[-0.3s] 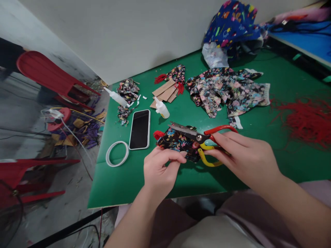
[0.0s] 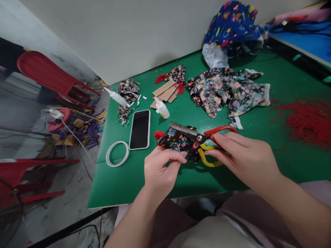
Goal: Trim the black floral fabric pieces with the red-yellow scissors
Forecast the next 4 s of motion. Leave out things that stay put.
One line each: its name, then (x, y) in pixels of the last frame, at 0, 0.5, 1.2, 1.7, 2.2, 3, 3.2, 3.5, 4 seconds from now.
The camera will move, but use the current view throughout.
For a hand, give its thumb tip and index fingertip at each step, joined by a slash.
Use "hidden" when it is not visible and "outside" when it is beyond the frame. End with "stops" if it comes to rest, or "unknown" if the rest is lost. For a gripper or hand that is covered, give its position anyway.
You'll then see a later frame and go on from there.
red and yellow scissors: (201, 138) (206, 137) (213, 138) (220, 131) (212, 136) (208, 137) stops
black floral fabric piece with red tassel: (178, 142) (179, 143) (166, 139) (176, 142) (167, 137) stops
left hand: (178, 154)/(185, 163) (176, 154)/(184, 161) (166, 148)/(169, 156) (175, 151)/(180, 159) (169, 147)/(170, 153) stops
right hand: (208, 151)/(210, 138) (210, 149)/(211, 134) (220, 151)/(218, 132) (218, 142)/(218, 129) (218, 145)/(218, 129) (215, 145)/(218, 131) (215, 145)/(217, 132) (217, 142)/(218, 133) (217, 141)/(219, 133)

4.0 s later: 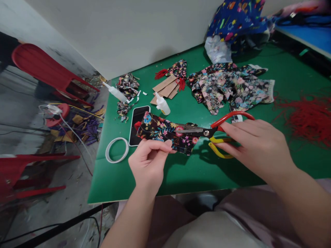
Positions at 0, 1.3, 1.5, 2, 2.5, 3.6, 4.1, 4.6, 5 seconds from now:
right hand: (219, 138)/(221, 129) (213, 149)/(217, 126) (214, 144)/(214, 127) (214, 144)/(215, 130) (215, 142)/(216, 131) (217, 141)/(217, 131) (217, 140)/(216, 131) (213, 146)/(214, 129) (214, 144)/(215, 130)

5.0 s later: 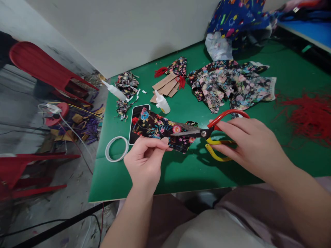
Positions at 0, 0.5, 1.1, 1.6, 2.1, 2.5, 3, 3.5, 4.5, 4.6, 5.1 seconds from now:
black floral fabric piece with red tassel: (163, 130) (164, 130) (164, 130) (165, 130) (172, 134) (172, 134) (173, 134) (170, 133) (172, 134) stops
left hand: (166, 140)/(166, 146) (166, 140)/(166, 146) (166, 140)/(166, 146) (167, 140)/(166, 147) (173, 143)/(174, 149) (174, 143)/(174, 149) (174, 143)/(174, 149) (172, 142)/(172, 149) (173, 144)/(173, 150) stops

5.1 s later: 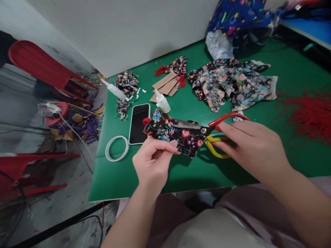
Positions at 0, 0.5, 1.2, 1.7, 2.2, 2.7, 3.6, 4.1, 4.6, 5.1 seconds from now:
red and yellow scissors: (206, 131) (206, 130) (219, 148) (208, 161) (204, 164) (202, 166) (210, 136) (221, 127) (237, 121) (232, 124)
black floral fabric piece with red tassel: (173, 134) (174, 133) (168, 155) (174, 166) (176, 167) (177, 167) (183, 134) (188, 138) (194, 137) (197, 136)
left hand: (174, 143)/(175, 150) (174, 142)/(175, 149) (168, 149)/(170, 136) (159, 138)/(158, 137) (156, 136)/(156, 137) (164, 144)/(163, 144) (182, 135)/(175, 116) (176, 135)/(186, 127) (182, 137)/(186, 135) (200, 152)/(199, 131)
right hand: (215, 139)/(217, 129) (216, 136)/(217, 128) (228, 146)/(223, 139) (218, 156)/(210, 149) (213, 160)/(205, 153) (211, 162)/(202, 154) (195, 156)/(203, 145) (208, 147)/(203, 142) (217, 146)/(208, 134) (214, 137)/(215, 130)

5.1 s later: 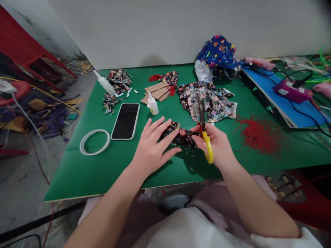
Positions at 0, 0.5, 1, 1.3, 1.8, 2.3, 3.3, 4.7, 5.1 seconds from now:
red and yellow scissors: (204, 129) (202, 128) (201, 130) (200, 130) (200, 127) (198, 128) (198, 128) (201, 138) (202, 135)
black floral fabric piece with red tassel: (178, 136) (164, 128) (164, 129) (165, 130) (162, 130) (163, 131) (163, 132) (165, 138) (163, 135)
left hand: (179, 149)/(180, 131) (162, 132)/(162, 129) (160, 132)/(160, 129) (162, 134)/(161, 130) (161, 134)/(159, 129) (162, 135)/(161, 129) (163, 136)/(161, 129) (155, 136)/(163, 133) (158, 138)/(162, 134)
right hand: (191, 137)/(192, 133) (195, 139)/(200, 123) (199, 137)/(203, 123) (200, 137)/(204, 124) (202, 136)/(203, 123) (202, 138)/(204, 123) (201, 137)/(204, 123) (207, 137)/(207, 122) (207, 135)/(207, 123)

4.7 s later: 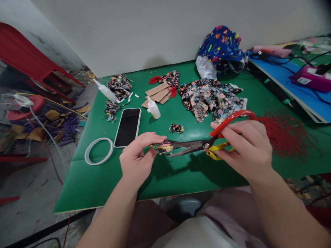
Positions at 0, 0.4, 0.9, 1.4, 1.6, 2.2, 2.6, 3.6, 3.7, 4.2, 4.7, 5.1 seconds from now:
red and yellow scissors: (208, 145) (209, 140) (208, 138) (205, 136) (204, 136) (203, 138) stops
left hand: (156, 144)/(164, 141) (160, 146)/(164, 142) (161, 147)/(162, 141) (163, 148)/(161, 140) (163, 148)/(162, 140) stops
right hand: (215, 142)/(214, 126) (215, 140)/(214, 127) (213, 141)/(213, 129) (207, 145)/(212, 132) (201, 152)/(210, 133) (199, 157)/(207, 135) (201, 156)/(208, 135) (201, 154)/(209, 139) (200, 154)/(210, 140) (204, 151)/(211, 140) (200, 156)/(206, 135) (201, 155)/(208, 136)

